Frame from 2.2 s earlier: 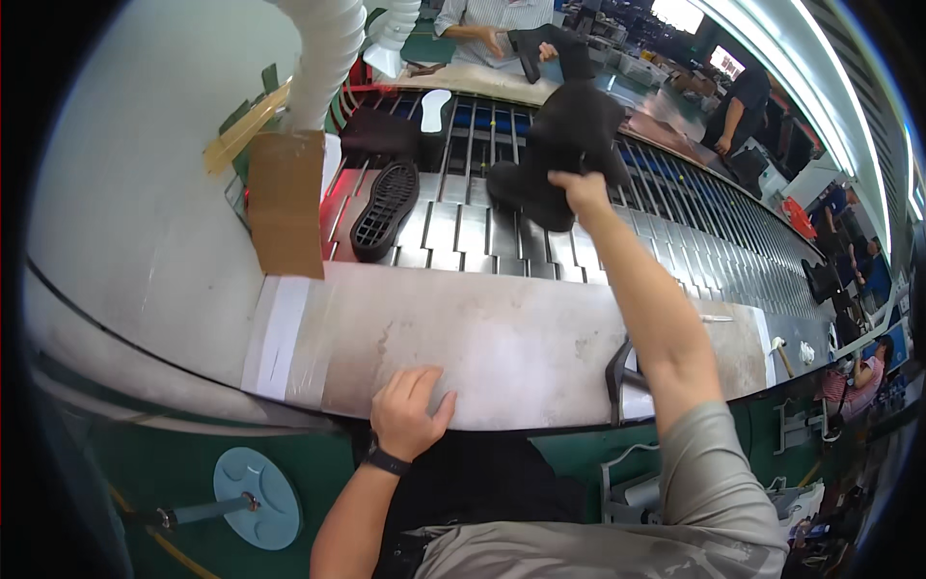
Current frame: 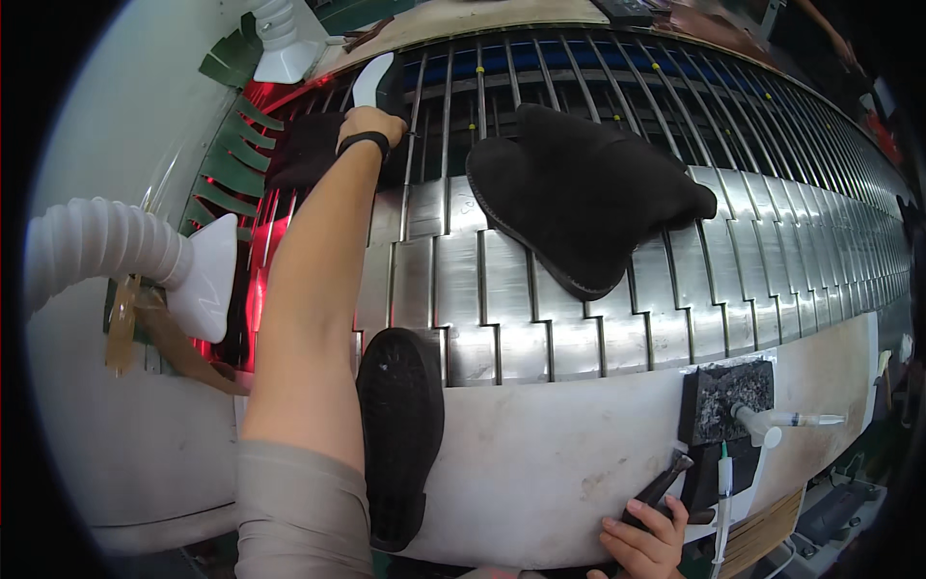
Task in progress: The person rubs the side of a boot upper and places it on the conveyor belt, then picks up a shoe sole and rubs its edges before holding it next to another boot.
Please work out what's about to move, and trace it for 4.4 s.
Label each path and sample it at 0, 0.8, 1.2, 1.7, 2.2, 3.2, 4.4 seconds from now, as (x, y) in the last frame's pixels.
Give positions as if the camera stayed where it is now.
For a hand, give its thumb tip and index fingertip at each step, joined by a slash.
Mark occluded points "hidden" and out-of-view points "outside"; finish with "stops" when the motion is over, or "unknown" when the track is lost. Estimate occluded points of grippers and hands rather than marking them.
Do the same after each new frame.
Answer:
black suede boot upper: (354, 123) (238, 562) outside outside outside (622, 556) outside
black rubber shoe sole: (399, 431) (399, 431) (399, 431) (399, 431) (399, 431) (479, 537) outside
left hand: (406, 118)/(357, 118) outside/(201, 538) outside outside/(429, 559) (481, 568)/(424, 518) (458, 461)/(463, 439) outside/(474, 547)
right hand: (594, 565)/(608, 535) outside outside/(465, 564) outside/(502, 569) (607, 542)/(552, 546) (619, 529)/(572, 534) outside

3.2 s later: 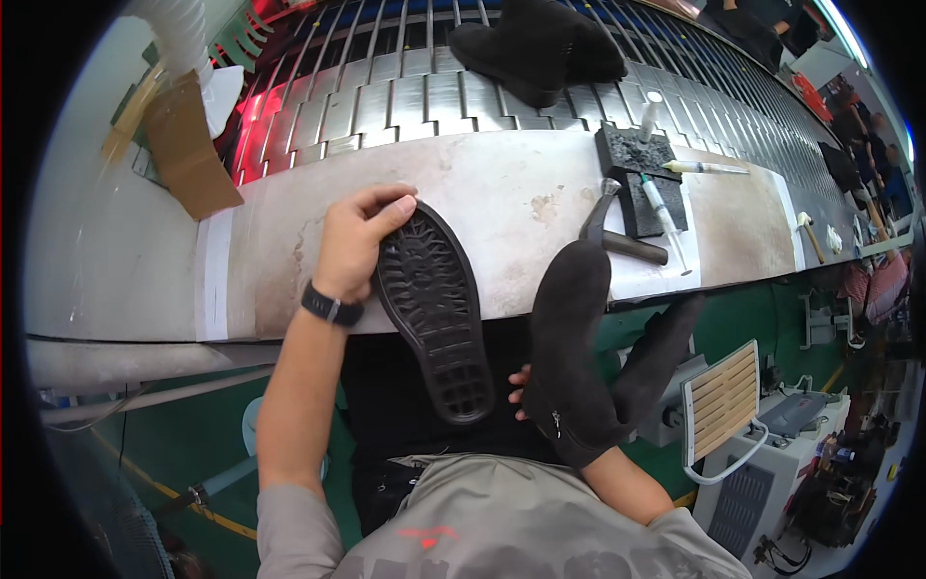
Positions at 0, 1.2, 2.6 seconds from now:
black suede boot upper: (586, 376) (593, 410) (564, 420)
black rubber shoe sole: (434, 307) (437, 391) (444, 367)
left hand: (412, 198)/(414, 190) (325, 384)/(432, 293) (410, 430)/(447, 248)
right hand: (574, 352)/(526, 359) (551, 412)/(523, 432) (529, 427)/(520, 414)

